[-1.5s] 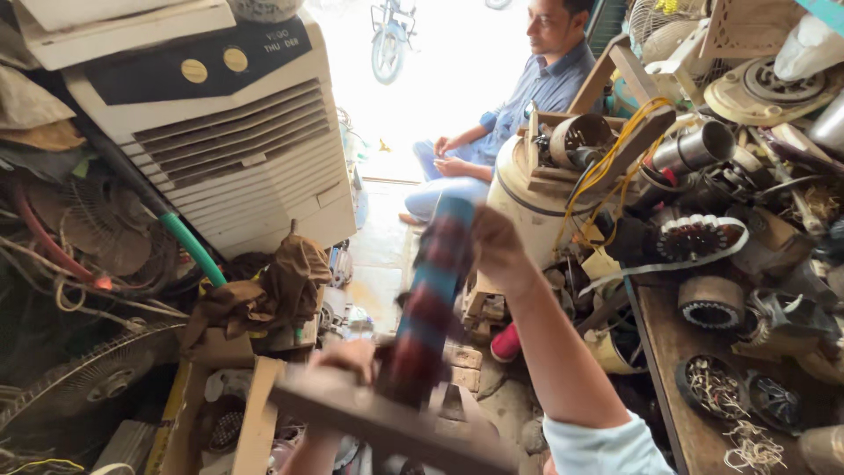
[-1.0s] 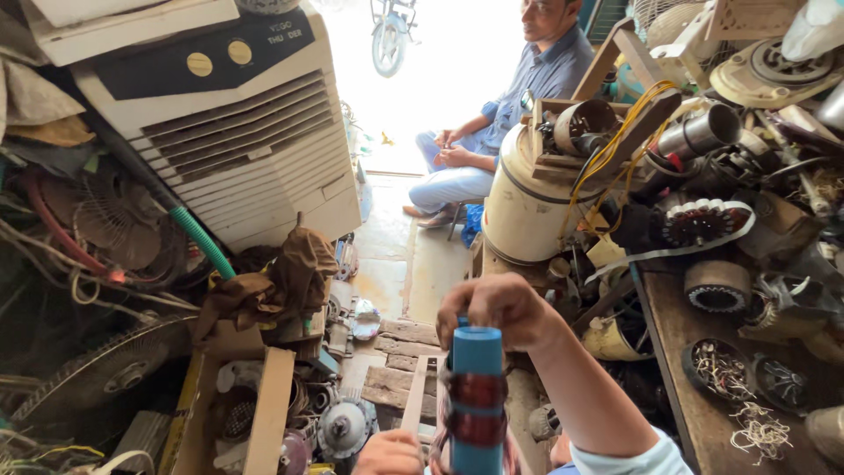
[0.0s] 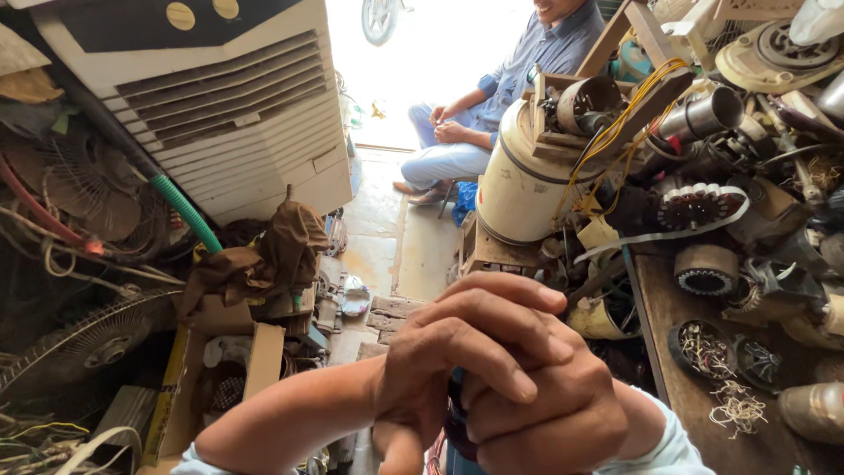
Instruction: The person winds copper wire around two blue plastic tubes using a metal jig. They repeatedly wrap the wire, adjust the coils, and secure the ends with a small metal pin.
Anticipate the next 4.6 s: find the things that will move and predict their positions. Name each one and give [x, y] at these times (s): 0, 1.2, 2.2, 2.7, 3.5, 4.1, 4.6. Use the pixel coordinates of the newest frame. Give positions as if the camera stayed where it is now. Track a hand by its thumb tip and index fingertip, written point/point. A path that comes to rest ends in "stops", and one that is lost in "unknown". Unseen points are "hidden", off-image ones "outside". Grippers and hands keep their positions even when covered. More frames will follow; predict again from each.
metal winding jig with two blue tubes: [456, 429] [479, 327] [465, 442] [466, 441] [434, 419] [426, 205] [428, 212]
copper wire: [456, 416] hidden [486, 408] [497, 405] [456, 382] [504, 135] [545, 199]
left hand: [385, 472]/[504, 388] [495, 360]/[468, 348] [382, 391]/[446, 360] [419, 405]/[462, 367] [426, 362]/[421, 313] [184, 352]/[223, 330] [600, 385]/[585, 321]
right hand: [490, 439]/[501, 443] [490, 377]/[515, 344] [530, 368]/[512, 339] [612, 395]/[577, 322] [475, 374]/[463, 360] [509, 70]/[496, 107] [591, 130]/[566, 167]

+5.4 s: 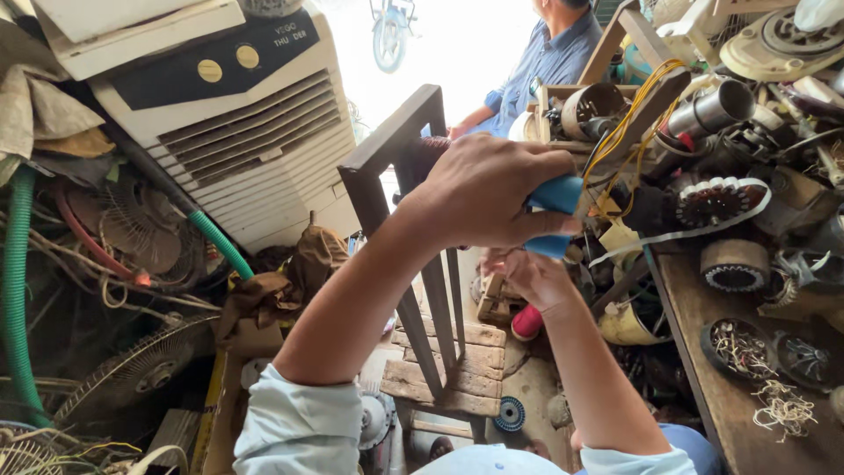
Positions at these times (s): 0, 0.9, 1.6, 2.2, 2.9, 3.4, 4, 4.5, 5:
metal winding jig with two blue tubes: [409, 178] [394, 197] [365, 192] [359, 197] [385, 186] [423, 186] [372, 193] [420, 183] [424, 182]
copper wire: hidden [495, 260] [475, 236] [480, 238] [500, 238] [546, 214] [515, 213] [521, 239] [565, 244]
left hand: [574, 236]/[559, 190] [561, 261]/[528, 228] [531, 226]/[499, 194] [533, 219]/[494, 188] [588, 201]/[544, 179] [595, 133]/[602, 132] [556, 196]/[546, 165] [579, 235]/[570, 214] [600, 234]/[598, 207]
right hand: [528, 242]/[497, 234] [546, 257]/[528, 239] [521, 234]/[509, 223] [543, 238]/[541, 232] [583, 401]/[592, 401] [610, 178]/[610, 180] [558, 230]/[559, 234] [532, 258]/[527, 252] [586, 379]/[575, 383]

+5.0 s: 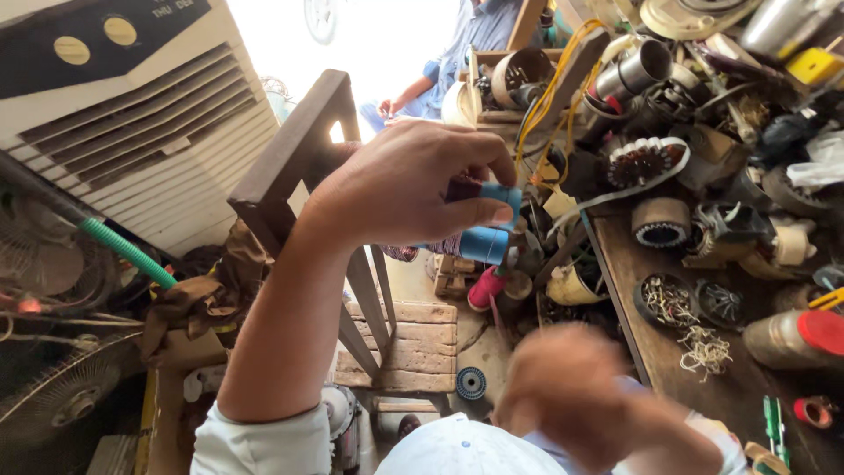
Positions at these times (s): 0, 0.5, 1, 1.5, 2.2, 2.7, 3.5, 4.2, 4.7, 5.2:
metal winding jig with two blue tubes: [314, 172] [288, 171] [318, 170] [323, 179] [342, 188] [321, 180] [332, 178] [322, 161] stops
copper wire: [481, 224] [466, 190] [511, 190] [507, 195] [525, 229] [501, 231] [510, 240] [483, 228] [481, 236] [496, 228]
left hand: [506, 214]/[505, 184] [453, 193]/[465, 127] [488, 198]/[494, 137] [517, 224]/[498, 169] [504, 239]/[519, 195] [475, 232]/[485, 198] [479, 234]/[493, 202] [469, 228]/[479, 193] [459, 241]/[470, 196] [468, 233]/[472, 194]
right hand: [506, 362]/[499, 365] [453, 345]/[450, 358] [478, 295]/[469, 313] [473, 297]/[462, 305] [544, 216]/[550, 223] [517, 238]/[520, 214] [519, 239]/[522, 221] [477, 316]/[476, 317] [501, 244]/[499, 248] [510, 209]/[511, 228]

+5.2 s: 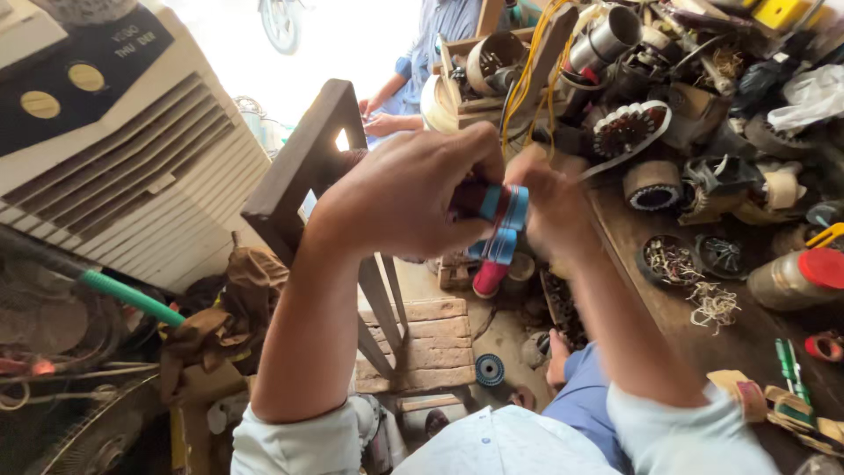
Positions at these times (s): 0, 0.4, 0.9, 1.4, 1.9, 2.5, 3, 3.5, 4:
metal winding jig with two blue tubes: [320, 178] [328, 170] [328, 174] [328, 185] [329, 186] [345, 188] [357, 178] [349, 186] [340, 178]
copper wire: [501, 214] [505, 204] [514, 197] [525, 193] [531, 194] [538, 200] [547, 203] [529, 193] [519, 190]
left hand: [479, 224]/[477, 185] [486, 215]/[492, 168] [491, 209]/[488, 166] [493, 210]/[499, 163] [493, 211]/[495, 164] [507, 219]/[516, 169] [518, 224]/[528, 173] [514, 232]/[523, 151] [495, 231]/[524, 117]
right hand: [512, 193]/[516, 211] [518, 192]/[513, 193] [533, 188]/[514, 196] [479, 260]/[488, 272] [469, 335]/[480, 340] [558, 198]/[559, 205] [541, 182]/[542, 194] [506, 242]/[504, 245] [474, 297]/[477, 306]

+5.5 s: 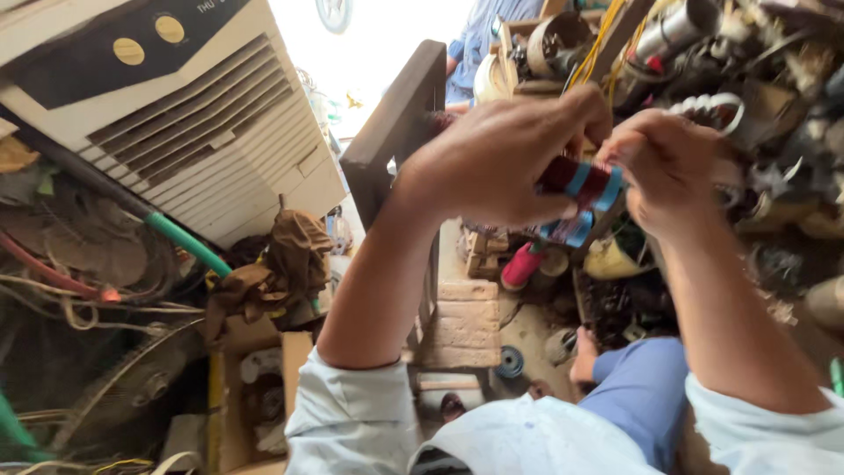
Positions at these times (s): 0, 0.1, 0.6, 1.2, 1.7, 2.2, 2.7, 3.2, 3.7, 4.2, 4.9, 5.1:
metal winding jig with two blue tubes: [406, 142] [402, 143] [401, 134] [405, 132] [402, 131] [403, 138] [403, 130] [409, 132] [402, 141] [397, 144] [433, 139] [437, 141]
copper wire: [593, 187] [588, 180] [578, 171] [582, 151] [564, 185] [552, 208] [545, 201] [562, 196] [558, 199] [560, 188] [604, 191] [591, 196]
left hand: [561, 197]/[594, 130] [563, 189]/[595, 117] [559, 189]/[586, 112] [568, 178]/[579, 104] [547, 201]/[567, 123] [547, 210]/[562, 147] [544, 189]/[566, 140] [548, 196]/[568, 136] [544, 203]/[575, 135] [550, 203]/[578, 119] [600, 192]/[620, 128] [591, 194]/[620, 129]
right hand: [614, 162]/[612, 146] [577, 195]/[576, 182] [539, 241]/[533, 236] [570, 284]/[560, 281] [565, 242]/[566, 248] [579, 232]/[584, 252] [577, 175]/[565, 187] [585, 178]/[585, 190] [575, 175]/[569, 175] [548, 238]/[550, 213] [609, 303]/[605, 309] [580, 190]/[582, 186]

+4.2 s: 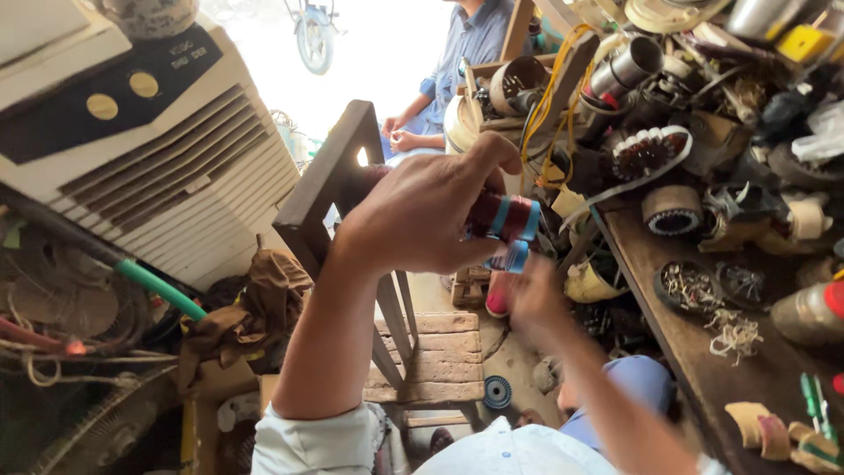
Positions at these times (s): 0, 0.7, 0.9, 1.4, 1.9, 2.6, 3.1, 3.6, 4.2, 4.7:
metal winding jig with two blue tubes: [346, 191] [380, 185] [383, 187] [377, 189] [373, 203] [357, 180] [350, 188] [335, 187] [344, 190] [345, 186]
copper wire: [516, 220] [548, 224] [544, 227] [525, 246] [560, 246] [521, 218] [519, 217] [514, 199] [525, 219] [523, 221]
left hand: [493, 239]/[508, 163] [538, 227]/[547, 169] [530, 230]/[547, 170] [507, 236]/[530, 183] [520, 249]/[522, 216] [493, 215]/[499, 185] [488, 221]/[498, 187] [482, 203]/[492, 173] [494, 224]/[503, 189] [489, 225]/[504, 190]
right hand: [508, 269]/[508, 244] [561, 330]/[557, 336] [534, 221]/[534, 218] [559, 188]/[549, 204] [606, 245]/[591, 262] [500, 266]/[498, 273] [485, 313]/[490, 322] [497, 331]/[493, 340] [559, 258]/[556, 253] [555, 226]/[556, 218]

